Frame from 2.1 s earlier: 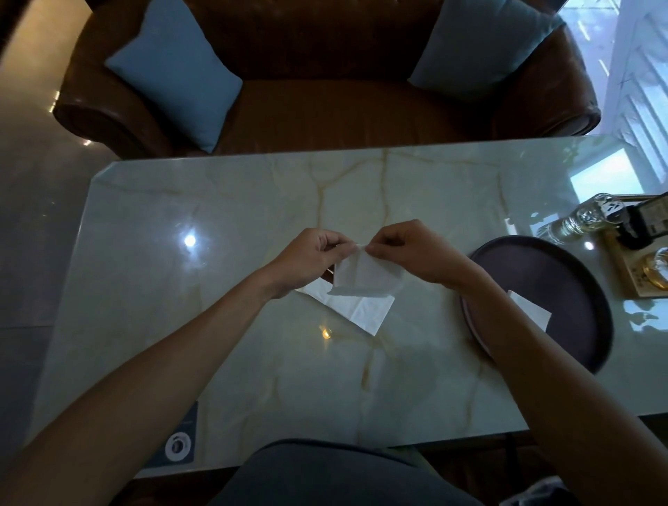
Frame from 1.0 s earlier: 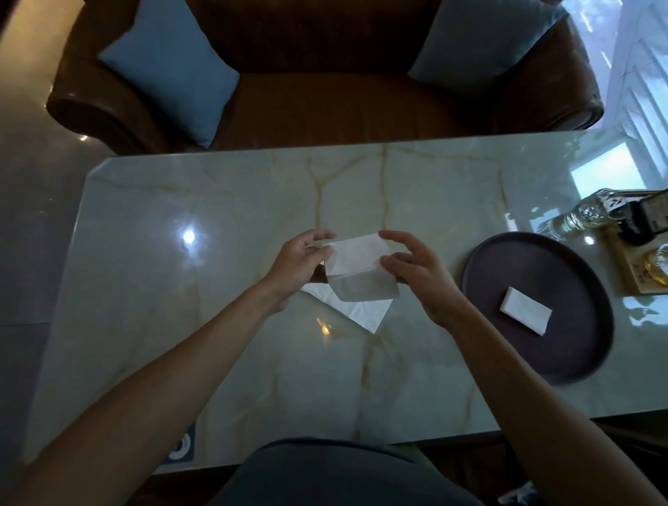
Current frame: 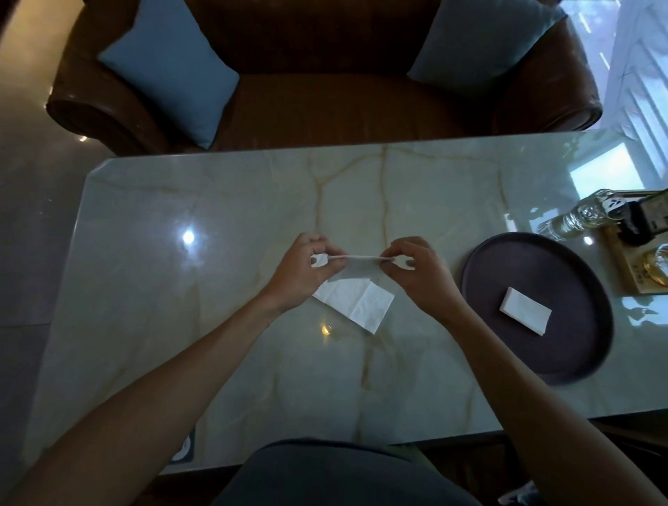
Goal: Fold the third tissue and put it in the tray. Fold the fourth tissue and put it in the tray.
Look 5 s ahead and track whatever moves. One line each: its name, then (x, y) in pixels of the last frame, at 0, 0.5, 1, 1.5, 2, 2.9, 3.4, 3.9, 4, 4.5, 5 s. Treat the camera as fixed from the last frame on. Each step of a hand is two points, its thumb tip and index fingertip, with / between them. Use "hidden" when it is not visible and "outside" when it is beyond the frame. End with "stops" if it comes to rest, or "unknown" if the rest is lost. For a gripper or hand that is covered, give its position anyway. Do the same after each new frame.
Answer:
white paper tissue: (361, 260) (379, 272) (452, 281) (525, 311) (533, 312) (523, 311) (526, 313) stops
white paper tissue: (357, 300) (357, 300) (357, 300) (357, 300) (357, 300) (357, 300) (357, 300) (357, 300) (357, 300) (357, 300) (346, 309)
left hand: (345, 260)/(348, 254) (373, 253)/(376, 256) (440, 254)/(442, 256) (519, 289)/(515, 285) (520, 295)/(520, 294) (511, 295)/(504, 292) (513, 292)/(506, 294) (483, 271)/(470, 263) (462, 260)/(447, 253) (325, 271)/(308, 265) (310, 276)/(292, 285)
right hand: (384, 263)/(382, 260) (388, 258)/(387, 267) (500, 273)/(491, 283) (551, 313)/(548, 318) (551, 320)/(550, 316) (548, 317)/(552, 321) (558, 319)/(554, 326) (516, 269)/(525, 263) (491, 260)/(498, 250) (367, 269)/(377, 248) (345, 287)/(356, 276)

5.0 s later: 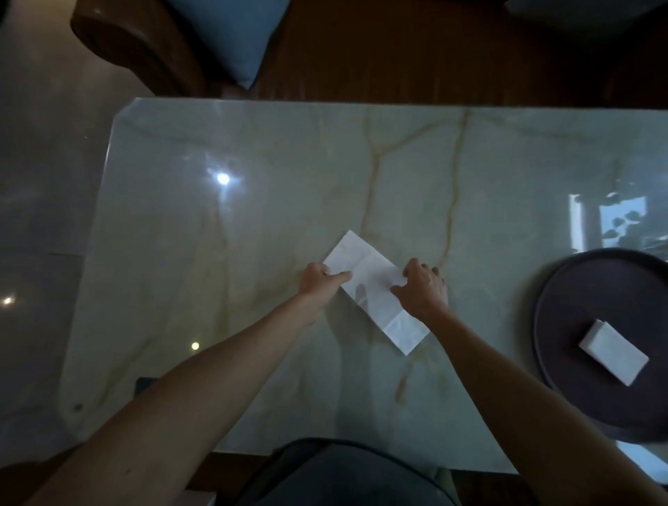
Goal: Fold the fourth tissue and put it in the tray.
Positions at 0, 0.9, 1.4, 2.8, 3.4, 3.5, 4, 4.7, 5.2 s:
white paper tissue: (388, 308) (392, 294) (420, 283) (426, 302) (424, 312) (418, 314) (414, 292) (420, 287) (415, 298)
left hand: (356, 274)/(332, 279) (386, 271)/(391, 278) (414, 294)/(412, 272) (420, 303)/(418, 286) (422, 286)/(423, 297) (417, 284)/(419, 294) (406, 268)/(412, 277) (406, 308)/(415, 286) (405, 301)/(411, 299)
right hand: (393, 288)/(407, 275) (398, 300)/(398, 275) (445, 291)/(441, 291) (453, 300)/(456, 291) (434, 285)/(431, 291) (436, 286)/(432, 292) (439, 297)/(430, 288) (445, 293)/(440, 285) (426, 312)/(429, 302)

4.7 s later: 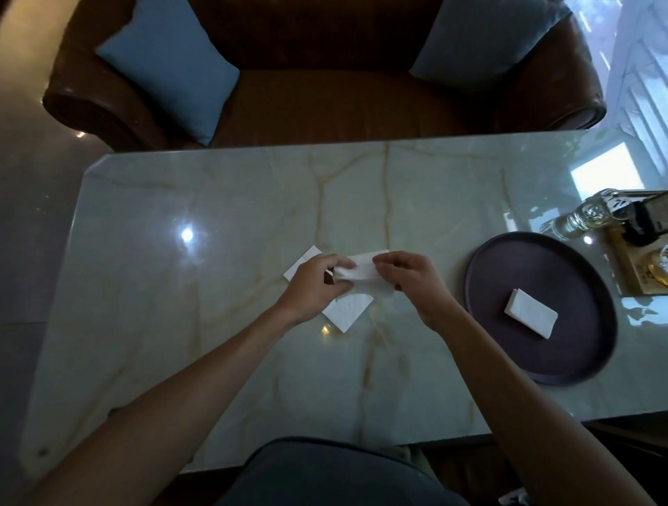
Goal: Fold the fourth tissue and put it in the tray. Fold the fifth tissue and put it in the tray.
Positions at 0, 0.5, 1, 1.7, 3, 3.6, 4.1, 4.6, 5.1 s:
white paper tissue: (360, 269) (357, 278) (380, 287) (488, 296) (535, 314) (530, 310) stops
white paper tissue: (336, 300) (336, 300) (336, 300) (336, 300) (336, 300) (336, 300) (336, 300) (321, 289) (332, 294)
left hand: (351, 284)/(355, 267) (348, 279)/(353, 277) (376, 271)/(376, 274) (477, 276)/(476, 280) (518, 300)/(515, 298) (481, 272)/(478, 273) (350, 271)/(338, 267) (317, 296)/(305, 302) (320, 291)/(316, 301)
right hand: (378, 268)/(374, 264) (367, 287)/(369, 279) (389, 274)/(390, 283) (517, 289)/(501, 286) (555, 321)/(555, 323) (547, 272)/(550, 275) (384, 277)/(393, 262) (340, 305)/(357, 289) (333, 302)/(345, 310)

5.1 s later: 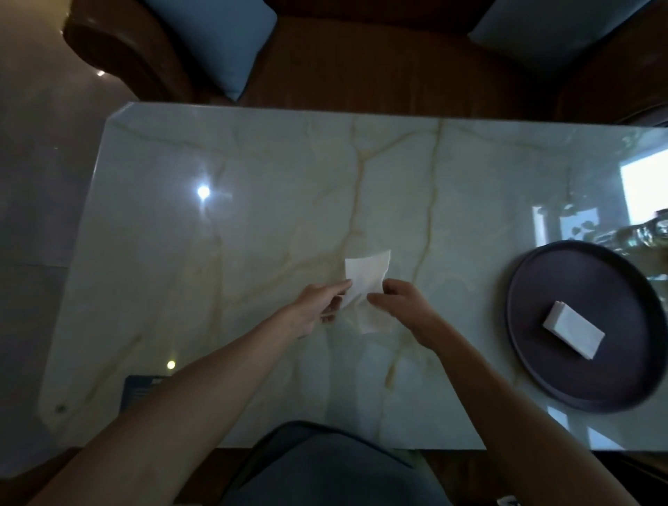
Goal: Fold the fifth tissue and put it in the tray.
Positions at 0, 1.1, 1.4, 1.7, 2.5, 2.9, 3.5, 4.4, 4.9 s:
white paper tissue: (366, 289) (391, 264) (388, 259) (383, 268) (389, 282) (376, 268) (428, 318) (422, 292) (415, 286)
left hand: (353, 284)/(348, 293) (375, 270)/(354, 232) (370, 274)/(374, 256) (362, 270)/(367, 262) (378, 273)/(376, 277) (353, 251)/(358, 254) (400, 299)/(400, 289) (372, 297)/(383, 276) (410, 275)/(393, 289)
right hand: (368, 299)/(378, 307) (417, 265)/(425, 240) (407, 278)/(405, 259) (404, 277)/(403, 271) (399, 274)/(399, 275) (401, 276)/(402, 282) (431, 291)/(435, 297) (447, 266)/(442, 269) (427, 266)/(429, 270)

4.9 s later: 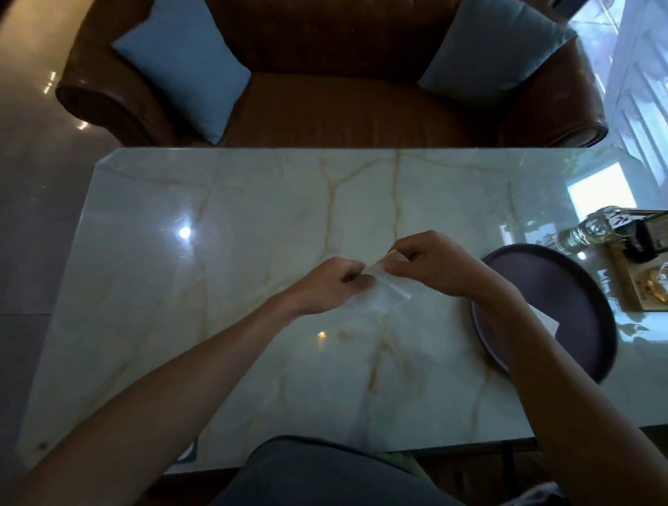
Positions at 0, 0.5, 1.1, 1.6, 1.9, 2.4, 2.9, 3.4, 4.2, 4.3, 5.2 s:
white paper tissue: (380, 284) (372, 269) (371, 274) (366, 274) (360, 272) (367, 265) (369, 264) (367, 261) (362, 266) (359, 273) (356, 255)
left hand: (374, 274)/(362, 289) (351, 256)/(369, 255) (361, 254)/(370, 262) (365, 249)/(370, 254) (353, 240)/(358, 250) (352, 253)/(352, 242) (350, 269)/(356, 265) (349, 281)/(353, 257) (338, 257)/(342, 251) (339, 260)/(343, 252) (333, 279)/(341, 275)
right hand: (387, 263)/(390, 267) (399, 256)/(393, 253) (390, 260)/(389, 267) (376, 257)/(377, 264) (392, 256)/(390, 264) (388, 260)/(383, 252) (393, 265)/(386, 260) (381, 279)/(380, 259) (397, 275)/(389, 249) (391, 282)/(383, 249) (379, 264)/(375, 272)

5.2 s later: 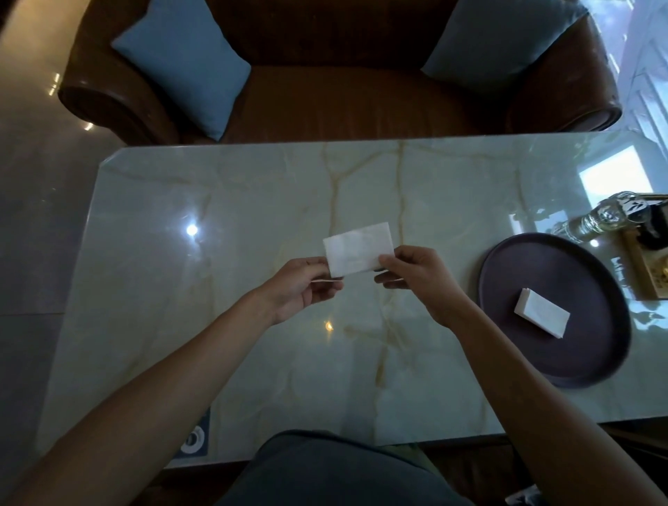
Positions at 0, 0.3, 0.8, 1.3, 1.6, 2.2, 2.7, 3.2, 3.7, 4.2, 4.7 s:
white paper tissue: (359, 249) (363, 252) (361, 255) (355, 257) (353, 260) (373, 273) (421, 287) (533, 313) (553, 316) (545, 313) (548, 313)
left hand: (336, 273)/(345, 270) (345, 267)/(349, 272) (340, 262)/(328, 246) (339, 252)/(344, 251) (343, 252)/(349, 257) (376, 266)/(367, 278) (419, 266)/(413, 281) (527, 299)/(520, 304) (541, 304)/(537, 303) (531, 299)/(525, 295) (531, 288)/(517, 290)
right hand: (383, 258)/(379, 266) (385, 258)/(383, 267) (386, 261)/(391, 254) (381, 263)/(397, 232) (381, 268)/(374, 254) (380, 266)/(391, 278) (459, 268)/(462, 287) (550, 312)/(543, 310) (570, 325)/(565, 321) (566, 320)/(568, 317) (582, 322)/(578, 327)

